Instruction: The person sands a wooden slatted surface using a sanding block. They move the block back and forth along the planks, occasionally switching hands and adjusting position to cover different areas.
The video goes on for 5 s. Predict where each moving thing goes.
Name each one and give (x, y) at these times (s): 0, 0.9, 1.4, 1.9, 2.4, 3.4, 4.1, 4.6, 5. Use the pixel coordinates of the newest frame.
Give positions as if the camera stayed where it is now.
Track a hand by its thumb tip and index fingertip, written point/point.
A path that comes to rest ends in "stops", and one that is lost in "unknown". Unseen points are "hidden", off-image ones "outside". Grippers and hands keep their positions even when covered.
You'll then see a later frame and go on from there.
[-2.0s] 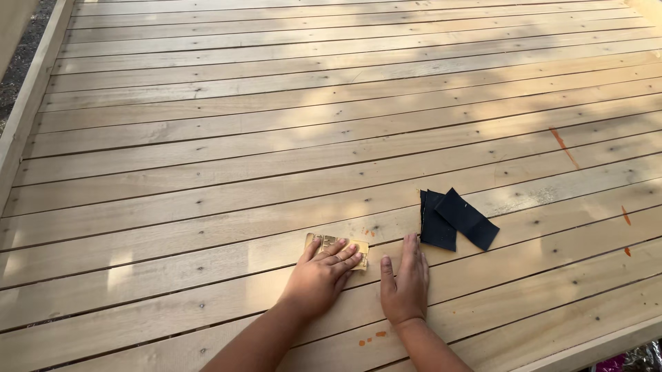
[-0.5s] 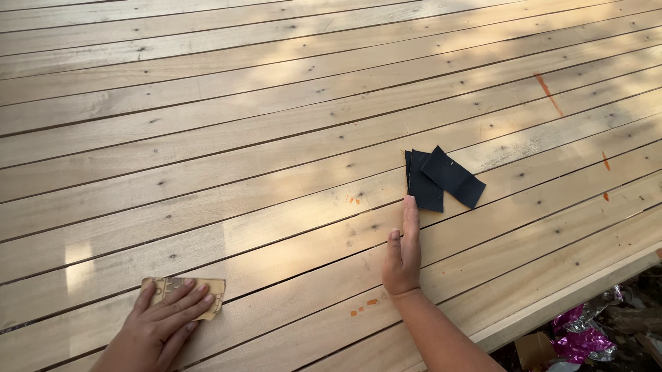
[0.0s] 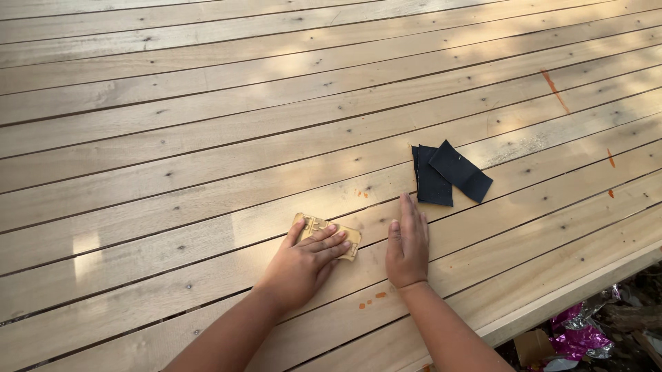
tan folded sandpaper: (326, 237) (319, 203) (292, 191) (220, 207) (323, 169) (186, 172) (153, 212) (345, 155) (113, 229)
left hand: (331, 266)/(343, 245) (332, 225)/(343, 205) (306, 215)/(318, 192) (248, 224)/(260, 204) (349, 178)/(354, 160) (218, 175)/(226, 157) (191, 216)/(198, 192) (370, 169)/(377, 151) (151, 234)/(164, 210)
right hand: (392, 219)/(404, 192) (366, 228)/(404, 194) (352, 208)/(378, 180) (353, 211)/(379, 181) (352, 210)/(379, 179) (359, 203)/(384, 174) stops

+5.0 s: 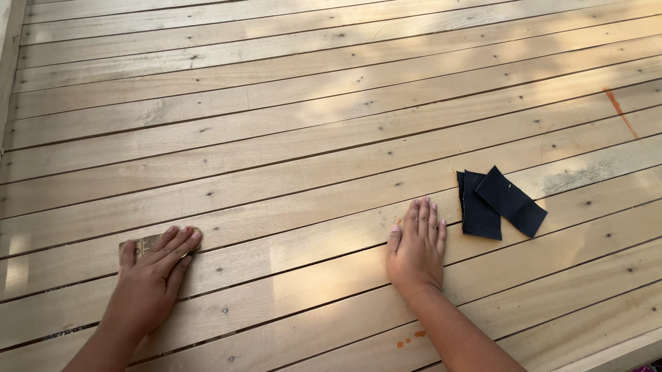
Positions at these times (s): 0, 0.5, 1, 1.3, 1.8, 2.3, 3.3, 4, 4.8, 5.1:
tan folded sandpaper: (155, 251) (381, 188) (165, 257) (369, 186) (165, 254) (383, 188) (407, 201) (249, 179) (330, 119) (337, 95)
left hand: (190, 257)/(202, 233) (404, 210)/(415, 193) (200, 268)/(213, 243) (393, 208)/(405, 191) (200, 265)/(215, 240) (409, 206)/(419, 190) (251, 210)/(240, 200) (203, 217)/(173, 194) (198, 210)/(168, 186) (200, 210)/(169, 186)
right hand: (398, 227)/(420, 199) (395, 233)/(420, 203) (393, 230)/(419, 202) (393, 234)/(419, 206) (393, 231)/(420, 203) (397, 234)/(421, 204) (398, 227)/(397, 187) (257, 201)/(241, 181) (322, 139)/(313, 119) (321, 111)/(319, 89)

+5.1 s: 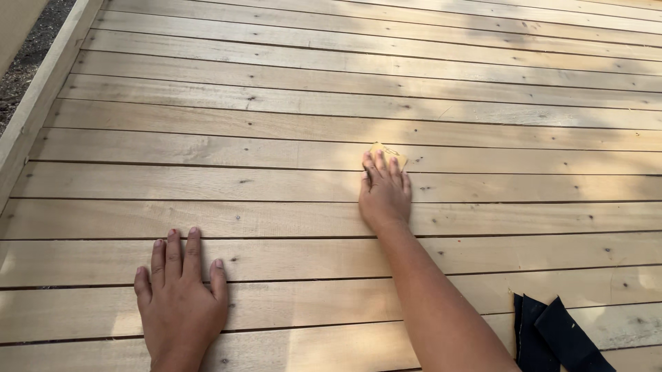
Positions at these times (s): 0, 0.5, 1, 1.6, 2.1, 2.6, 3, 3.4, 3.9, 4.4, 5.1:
tan folded sandpaper: (385, 162) (387, 140) (229, 181) (326, 176) (449, 181) (247, 159) (258, 299) outside (269, 217) (270, 263) (257, 322)
left hand: (215, 262)/(189, 228) (220, 263)/(193, 229) (220, 263)/(192, 228) (219, 260)/(192, 226) (221, 257)/(194, 225) (208, 255)/(195, 229) (215, 240)/(209, 221) (177, 294)/(183, 257) (168, 307)/(167, 265) (169, 299)/(169, 258) (168, 295)/(166, 256)
right hand: (364, 174)/(367, 151) (378, 151)/(378, 130) (228, 209)/(213, 180) (309, 198)/(308, 172) (432, 191)/(434, 168) (230, 185)/(224, 158) (248, 342)/(234, 299) outside (244, 239)/(254, 204) (253, 292)/(252, 252) (233, 356)/(239, 305)

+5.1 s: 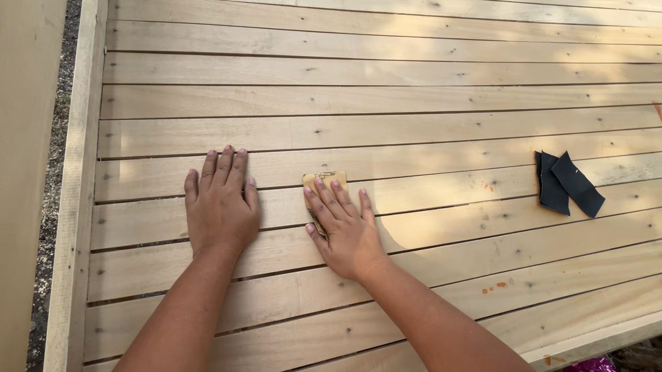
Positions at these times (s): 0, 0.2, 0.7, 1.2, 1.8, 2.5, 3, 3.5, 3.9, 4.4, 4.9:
tan folded sandpaper: (327, 199) (313, 109) (335, 184) (351, 206) (366, 174) (390, 135) (395, 190) (412, 215) (441, 115) (423, 295) (466, 142)
left hand: (249, 181)/(239, 150) (250, 189)/(241, 157) (250, 184)/(241, 152) (244, 186)/(237, 154) (244, 186)/(235, 153) (239, 191)/(231, 158) (239, 188)/(230, 154) (235, 188)/(225, 155) (231, 195)/(222, 161) (229, 182)/(218, 151) (306, 180)/(289, 145)
right hand: (311, 227)/(308, 188) (294, 129)/(293, 98) (327, 212)/(318, 178) (324, 236)/(339, 191) (347, 197)/(352, 163) (354, 148)/(385, 116) (378, 215)/(383, 180) (376, 241)/(406, 204) (416, 123)/(431, 99) (397, 318)/(416, 278) (433, 151)/(462, 126)

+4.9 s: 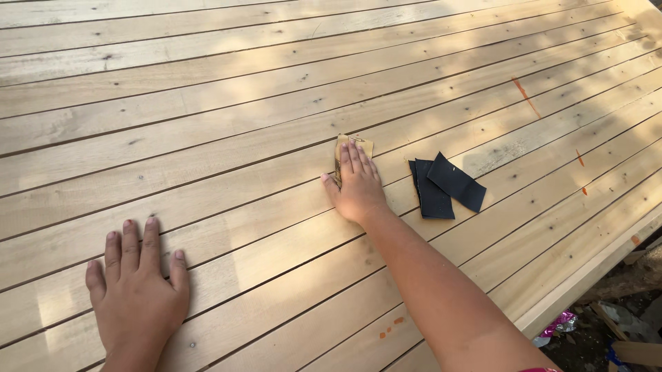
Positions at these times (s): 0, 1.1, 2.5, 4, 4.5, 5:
tan folded sandpaper: (354, 157) (373, 255) (348, 242) outside (444, 309) outside
left hand: (177, 254)/(147, 220) (181, 247)/(152, 212) (363, 265)/(363, 260) outside (451, 355)/(472, 331) outside
right hand: (324, 175)/(346, 141) (328, 277)/(370, 239) (384, 331)/(402, 303) (413, 315)/(427, 294) (436, 361)/(472, 317) (432, 328)/(471, 299)

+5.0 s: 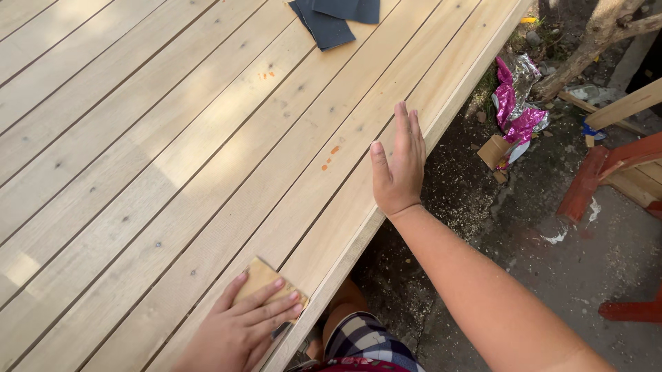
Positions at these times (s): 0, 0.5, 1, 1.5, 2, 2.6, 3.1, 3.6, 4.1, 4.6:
tan folded sandpaper: (267, 292) (332, 198) (363, 139) outside (336, 153) (330, 155) (138, 133) (79, 134) (230, 87) (254, 81)
left hand: (270, 338)/(291, 311) (337, 232)/(357, 214) (389, 163)/(394, 158) outside (358, 171)/(363, 151) (352, 177)/(352, 152) (168, 129)/(155, 111) (112, 132)/(103, 111) (248, 105)/(248, 86) (275, 98)/(276, 76)
right hand: (373, 144)/(401, 105) (376, 148)/(391, 108) (379, 99)/(374, 65) (262, 193)/(239, 159) (309, 106)/(289, 96) (304, 101)/(285, 78) (296, 86)/(286, 67) (282, 72)/(272, 58) (281, 80)/(278, 48) (277, 84)/(280, 44)

